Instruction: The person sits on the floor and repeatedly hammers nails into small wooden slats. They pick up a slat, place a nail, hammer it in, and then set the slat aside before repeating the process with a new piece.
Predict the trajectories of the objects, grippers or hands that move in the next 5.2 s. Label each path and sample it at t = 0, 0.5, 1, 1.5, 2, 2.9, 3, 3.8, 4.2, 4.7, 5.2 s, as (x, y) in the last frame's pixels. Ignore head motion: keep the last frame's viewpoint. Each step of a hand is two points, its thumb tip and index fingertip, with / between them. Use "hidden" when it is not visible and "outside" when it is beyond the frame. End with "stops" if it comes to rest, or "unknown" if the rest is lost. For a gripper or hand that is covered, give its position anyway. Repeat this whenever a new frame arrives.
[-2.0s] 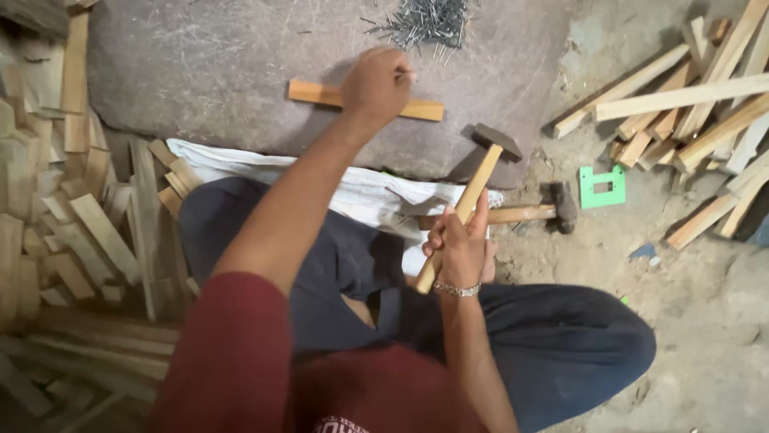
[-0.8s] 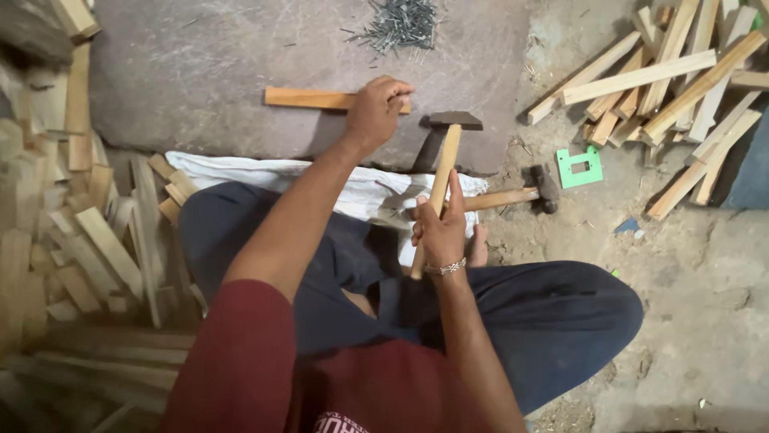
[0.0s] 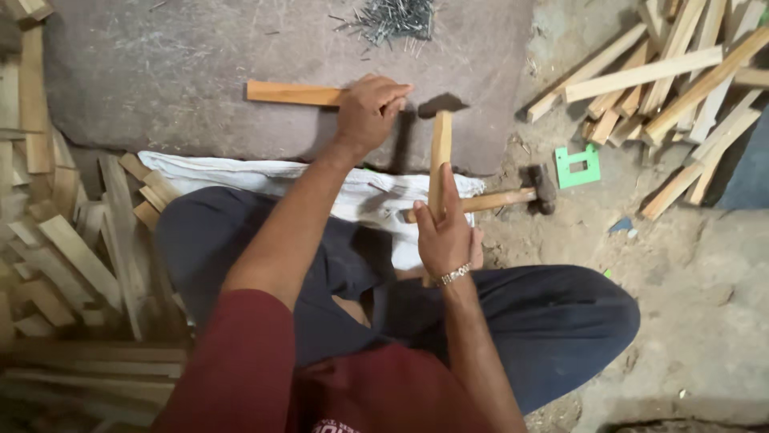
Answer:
hammer with light wooden handle: (440, 168) (432, 133) (431, 137) (442, 165) (442, 189) (452, 185) (452, 186) (449, 192) (449, 192) (450, 184) (449, 178)
orange-brown wooden slat: (327, 96) (321, 94) (326, 99) (317, 96) (368, 72) (340, 107) stops
small steel nail: hidden hidden hidden hidden hidden hidden hidden (366, 102) (406, 110) (409, 101) (406, 99)
left hand: (399, 98)/(406, 84) (395, 101)/(383, 43) (381, 94)/(375, 43) (379, 99)/(382, 65) (369, 48)/(351, 8) (342, 61)/(335, 65) (338, 36)/(333, 36) (367, 94)/(373, 86) (400, 110)/(407, 105) (413, 96)/(416, 86) (413, 101)/(416, 89)
right hand: (417, 196)/(450, 158) (413, 181)/(437, 138) (412, 179)/(433, 142) (421, 206)/(448, 169) (421, 220)/(452, 188) (428, 213)/(462, 181) (427, 211)/(463, 178) (424, 214)/(459, 178) (424, 217)/(459, 182) (424, 212)/(461, 176) (427, 209)/(461, 171)

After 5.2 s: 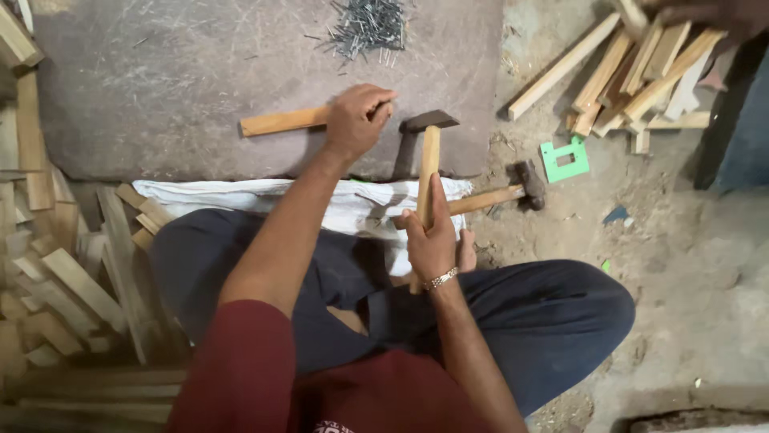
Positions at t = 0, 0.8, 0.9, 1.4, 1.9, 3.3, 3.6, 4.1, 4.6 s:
hammer with light wooden handle: (428, 178) (457, 147) (420, 153) (414, 216) (410, 205) (405, 201) (414, 201) (429, 196) (427, 187)
orange-brown wooden slat: (316, 117) (317, 116) (320, 120) (305, 122) (445, 74) hidden hidden hidden hidden
pale wooden slat with orange stripe: hidden hidden hidden hidden hidden hidden (84, 166) (321, 127) (318, 110)
left hand: (388, 106)/(390, 94) (375, 105)/(360, 53) (374, 106)/(363, 56) (346, 104)/(341, 79) (455, 87)/(456, 78) (88, 257)/(82, 265) (45, 200)/(92, 190) (311, 148)/(309, 125) (310, 124)/(311, 103)
right hand: (409, 210)/(439, 171) (417, 195)/(446, 171) (403, 190)/(419, 158) (397, 233)/(424, 203) (391, 226)/(419, 194) (388, 222)/(415, 187) (401, 221)/(425, 188) (409, 211)/(440, 184) (405, 211)/(439, 182)

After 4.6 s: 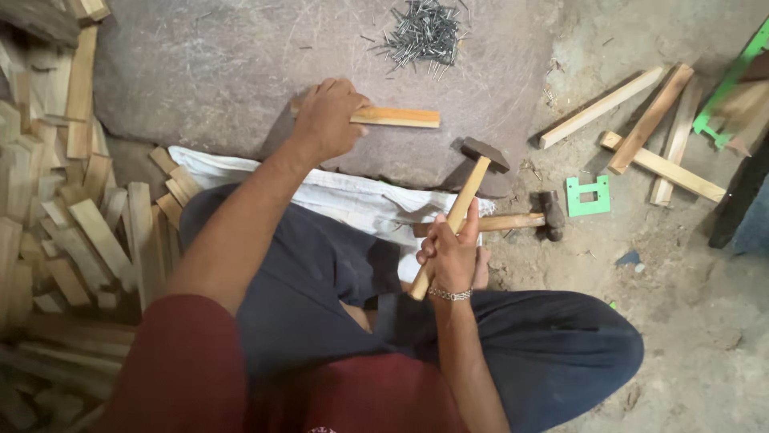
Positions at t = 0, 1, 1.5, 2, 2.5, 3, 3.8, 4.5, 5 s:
hammer with light wooden handle: (463, 202) (459, 202) (438, 187) (447, 196) (444, 185) (446, 153) (453, 208) (460, 216) (463, 208)
pale wooden slat with orange stripe: (367, 115) (362, 114) (347, 117) (345, 119) (344, 120) (344, 115) (345, 123) (372, 127) (377, 127)
small steel nail: hidden (392, 68) (412, 116) (410, 115) (409, 114) (408, 113) hidden hidden hidden
left hand: (359, 127)/(364, 108) (388, 72)/(386, 63) (412, 116)/(415, 111) (416, 111)/(416, 105) (419, 115)/(422, 106) (415, 115)/(405, 64) (405, 128)/(405, 109) (329, 117)/(307, 104) (373, 58)/(368, 56)
right hand: (440, 222)/(474, 200) (432, 224)/(469, 197) (415, 218)/(450, 185) (424, 221)/(458, 190) (422, 215)/(453, 177) (427, 195)/(451, 154) (430, 238)/(463, 202) (437, 238)/(474, 205) (440, 233)/(475, 202)

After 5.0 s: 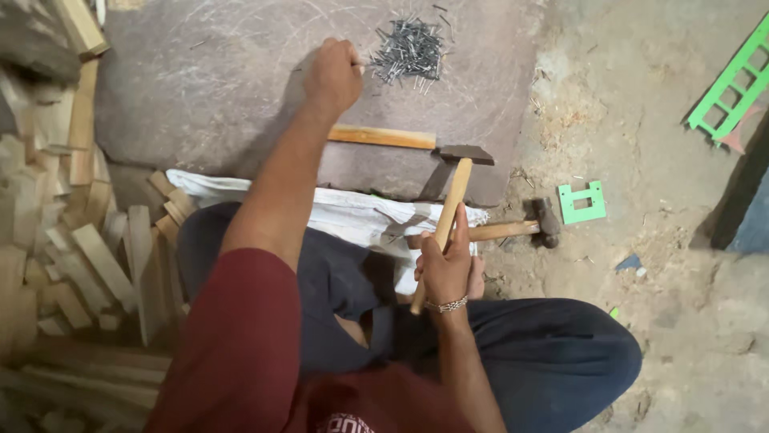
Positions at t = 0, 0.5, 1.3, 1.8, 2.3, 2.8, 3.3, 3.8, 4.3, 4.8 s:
hammer with light wooden handle: (449, 212) (444, 196) (445, 210) (444, 186) (451, 165) (439, 187) (425, 238) (414, 284) (445, 227) (428, 224)
pale wooden slat with orange stripe: (364, 135) (364, 135) (343, 138) (337, 136) (334, 133) (332, 136) (319, 139) hidden hidden hidden
small steel nail: hidden (367, 93) (407, 133) (403, 132) (400, 132) (397, 135) hidden hidden hidden hidden
left hand: (356, 68)/(351, 66) (363, 93)/(362, 81) (408, 132)/(410, 124) (409, 135)/(409, 115) (402, 131)/(390, 81) (390, 128)/(382, 88) (318, 144)/(318, 132) (679, 106)/(674, 84) (148, 148)/(141, 140) (170, 239)/(139, 230)
right hand: (427, 238)/(462, 205) (418, 233)/(447, 200) (419, 235)/(457, 203) (424, 229)/(453, 195) (428, 217)/(455, 183) (420, 227)/(444, 192) (404, 254)/(434, 225) (414, 252)/(447, 218) (474, 247)/(425, 234) (409, 241)/(438, 210)

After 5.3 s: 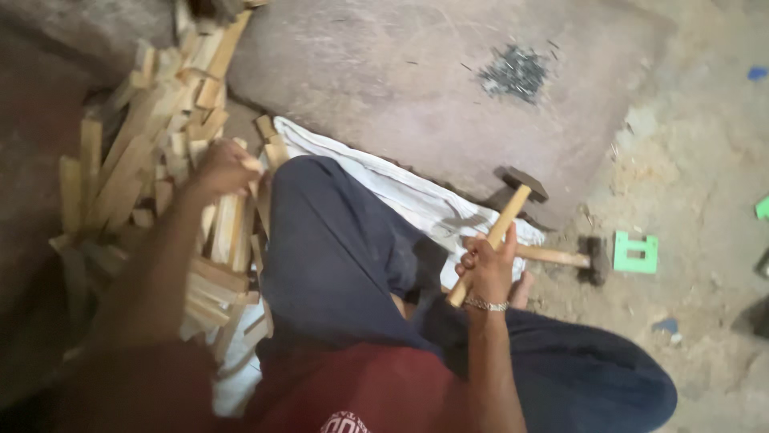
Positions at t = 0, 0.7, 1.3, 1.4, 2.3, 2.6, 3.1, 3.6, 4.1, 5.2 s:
hammer with light wooden handle: (501, 229) (504, 227) (510, 227) (510, 225) (510, 218) (514, 190) (511, 200) (512, 196) (516, 156) (508, 222)
pale yellow wooden slat: (246, 162) (437, 130) (450, 122) (448, 120) (445, 121) (445, 121) (429, 117) (431, 115) (427, 114) (435, 119)
small steel nail: hidden hidden hidden hidden hidden (467, 127) (490, 123) (492, 121) (485, 123) hidden
left hand: (261, 169)/(256, 161) (397, 118)/(391, 113) (451, 135)/(459, 115) (452, 134)/(457, 112) (486, 82)/(482, 83) (466, 130)/(474, 119) (492, 121)/(494, 117) (495, 120)/(498, 115) (491, 124)/(495, 84) (491, 131)/(499, 112)
right hand: (482, 244)/(512, 222) (485, 236)/(516, 222) (490, 235)/(522, 221) (490, 236)/(523, 222) (484, 233)/(526, 216) (482, 213)/(519, 189) (484, 215)/(523, 199) (483, 212)/(525, 195) (485, 187)/(516, 157) (483, 237)/(523, 211)

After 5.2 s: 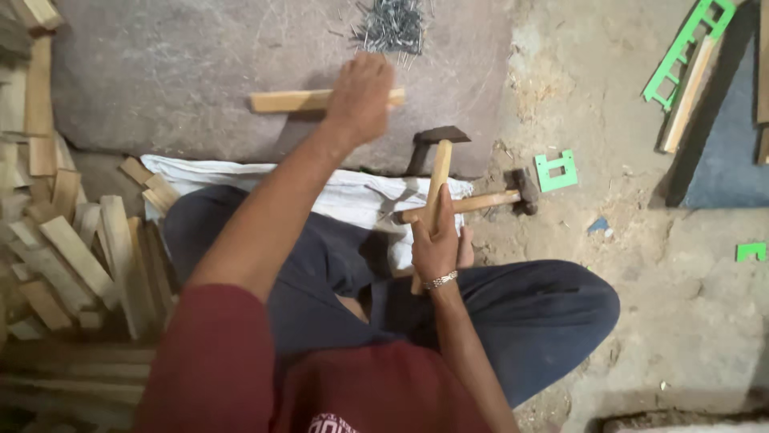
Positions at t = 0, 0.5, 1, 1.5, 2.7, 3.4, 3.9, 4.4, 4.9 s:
hammer with light wooden handle: (436, 192) (433, 195) (436, 183) (435, 182) (431, 168) (419, 141) (464, 123) (425, 210) (425, 206)
pale yellow wooden slat: (327, 100) (325, 113) (340, 104) (337, 108) (320, 106) (313, 108) (315, 107) (315, 121) (460, 85)
left hand: (390, 100)/(391, 77) (283, 91)/(252, 74) (364, 120)/(356, 96) (365, 67)/(357, 59) (388, 99)/(389, 94) (385, 107)/(371, 62) (371, 106)/(365, 59) (365, 115)/(368, 79) (486, 82)/(476, 81)
right hand: (417, 215)/(447, 178) (414, 219)/(445, 182) (415, 209)/(448, 176) (413, 209)/(447, 178) (410, 198)/(441, 162) (403, 187)/(423, 148) (417, 173)/(452, 141) (406, 224)/(440, 193) (408, 218)/(436, 190)

